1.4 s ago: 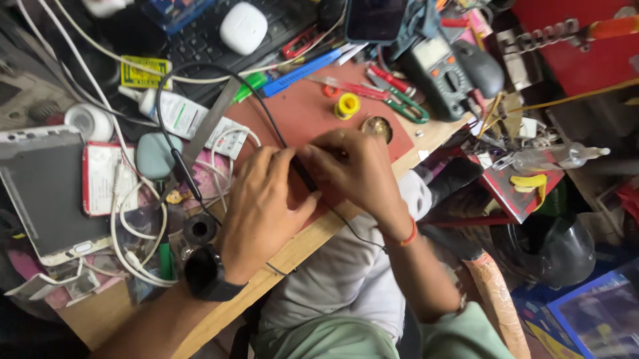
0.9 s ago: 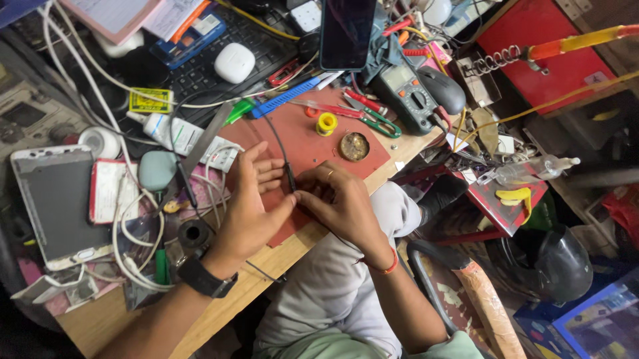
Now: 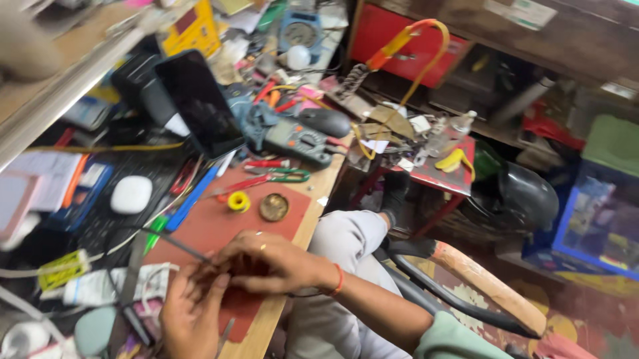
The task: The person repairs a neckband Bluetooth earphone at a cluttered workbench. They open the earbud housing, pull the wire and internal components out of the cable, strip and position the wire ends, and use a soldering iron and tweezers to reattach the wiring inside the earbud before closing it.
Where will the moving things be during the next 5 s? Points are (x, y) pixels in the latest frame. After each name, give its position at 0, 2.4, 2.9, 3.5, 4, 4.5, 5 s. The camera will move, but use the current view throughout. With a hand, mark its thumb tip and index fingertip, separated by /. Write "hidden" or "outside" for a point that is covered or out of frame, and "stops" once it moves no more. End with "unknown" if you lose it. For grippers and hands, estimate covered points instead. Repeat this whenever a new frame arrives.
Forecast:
black neckband earphone: (182, 246) hidden hidden hidden (186, 224) (185, 247) (188, 243)
right hand: (237, 283)/(220, 262) (248, 258)/(219, 237) (247, 249)/(222, 234) (275, 268)/(259, 257) (266, 253)/(256, 242) (270, 262)/(267, 249) (263, 284)/(258, 272)

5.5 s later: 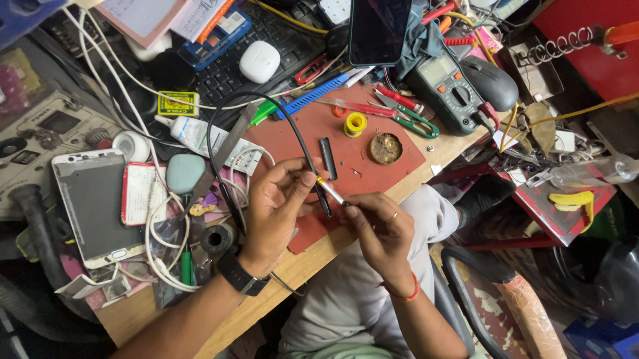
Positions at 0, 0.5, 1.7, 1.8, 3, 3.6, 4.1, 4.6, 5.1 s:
black neckband earphone: (300, 140) (305, 146) (307, 141) (308, 140) (302, 146) (297, 145) (311, 160) stops
left hand: (309, 176)/(316, 162) (320, 190)/(321, 178) (315, 172)/(333, 172) (313, 170)/(333, 171) (315, 171)/(317, 185) (309, 169)/(318, 179) (326, 186)/(331, 192) (335, 213)/(335, 196) (337, 210)/(336, 202)
right hand: (352, 207)/(349, 200) (358, 195)/(352, 190) (353, 168)/(349, 165) (351, 164)/(346, 161) (341, 165)/(343, 167) (364, 201)/(363, 189) (411, 230)/(414, 227) (364, 228)/(364, 213) (358, 216)/(358, 207)

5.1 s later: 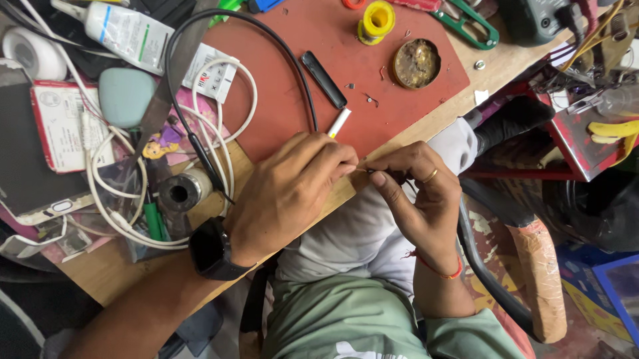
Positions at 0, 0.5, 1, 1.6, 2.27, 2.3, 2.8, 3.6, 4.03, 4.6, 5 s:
black neckband earphone: (305, 88) (303, 83) (297, 77) (302, 79) (299, 80) (299, 81) (300, 84) (297, 83) (306, 105) (327, 112) (380, 248)
left hand: (344, 170)/(344, 161) (342, 165)/(345, 151) (332, 161)/(342, 138) (346, 158)/(345, 146) (337, 153)/(339, 151) (336, 153)/(338, 151) (334, 152)/(338, 149) (339, 146)/(335, 145) (362, 187)/(375, 170) (361, 187)/(362, 178) outside
right hand: (372, 175)/(374, 164) (363, 167)/(369, 160) (365, 161)/(372, 156) (368, 161)/(375, 153) (360, 161)/(369, 158) (361, 161)/(370, 157) (374, 161)/(381, 154) (377, 157)/(381, 155) (379, 193)/(401, 162) (547, 227)/(550, 221) outside

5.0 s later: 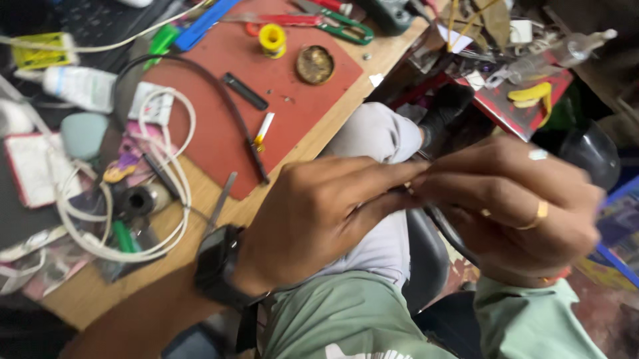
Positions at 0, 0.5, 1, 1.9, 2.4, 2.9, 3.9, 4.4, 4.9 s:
black neckband earphone: (228, 100) (231, 106) (223, 78) (237, 81) (232, 76) (223, 65) (224, 64) (232, 71) (216, 61)
left hand: (414, 205)/(423, 164) (332, 181)/(343, 171) (287, 119)/(296, 114) (295, 119)/(303, 115) (278, 120)/(280, 108) (274, 120)/(276, 107) (268, 117)/(271, 106) (273, 121)/(275, 109) (240, 113)/(244, 102)
right hand: (430, 179)/(433, 173) (484, 157)/(491, 141) (564, 48)/(551, 41) (563, 55)/(564, 53) (422, 170)/(419, 158) (298, 134)/(303, 119) (308, 133)/(311, 124) (316, 145)/(317, 136) (374, 153)/(378, 149)

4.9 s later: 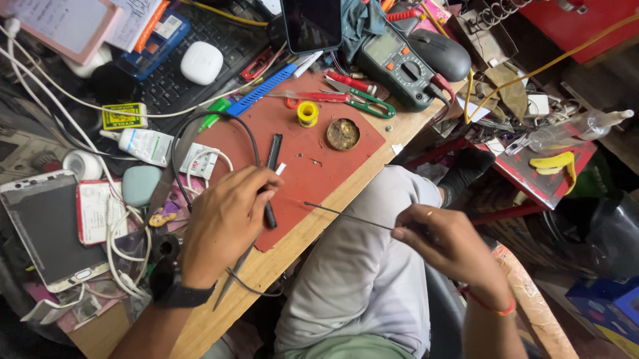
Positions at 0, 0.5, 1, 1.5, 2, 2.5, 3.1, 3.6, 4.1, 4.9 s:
black neckband earphone: (254, 145) (239, 146) (239, 146) (217, 139) (179, 135) (204, 133) (242, 128) (249, 121) stops
blue utility knife: (262, 89) (262, 89) (262, 89) (262, 89) (262, 89) (260, 76) (389, 200) (375, 215) (345, 216) (337, 211)
left hand: (269, 190)/(274, 181) (257, 198)/(263, 190) (339, 247)/(330, 201) (280, 229)/(272, 204) (217, 210)/(198, 190) (257, 212)/(250, 188) (305, 192)/(301, 178) (304, 180)/(305, 168) (304, 174)/(306, 164) (303, 175)/(303, 163)
right hand: (396, 234)/(400, 229) (450, 181)/(454, 170) (345, 197)/(354, 184) (284, 183)/(287, 166) (257, 102)/(246, 93) (230, 89)/(214, 77) (398, 194)/(413, 198) (379, 207)/(369, 190) (346, 215)/(339, 182) (337, 214)/(326, 176)

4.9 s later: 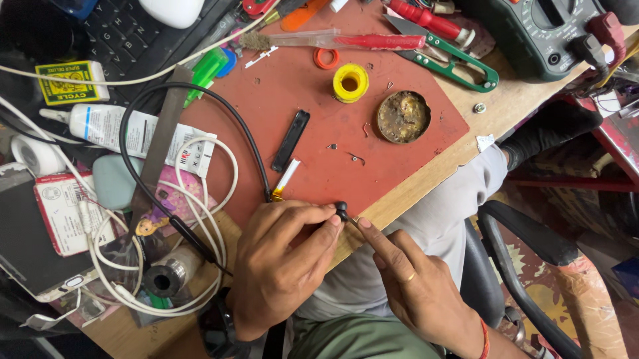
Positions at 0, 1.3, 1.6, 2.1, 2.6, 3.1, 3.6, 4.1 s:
black neckband earphone: (252, 140) (250, 144) (251, 145) (252, 145) (254, 143) (241, 142) (241, 151) (248, 156)
blue utility knife: (377, 245) (388, 254) (383, 250) (380, 250) (377, 246) (394, 216) (361, 193) (361, 193)
left hand: (335, 230)/(337, 218) (333, 225)/(330, 218) (333, 222)/(327, 224) (334, 221)/(325, 226) (329, 222)/(328, 219) (322, 228)/(317, 225) (320, 260)/(313, 257) (329, 274)/(325, 268)
right hand: (379, 262)/(370, 221) (367, 239)/(375, 222) (360, 234)/(363, 219) (353, 229)/(358, 216) (356, 230)/(356, 215) (357, 207)/(354, 184) (348, 254)/(338, 223) (365, 262)/(353, 232)

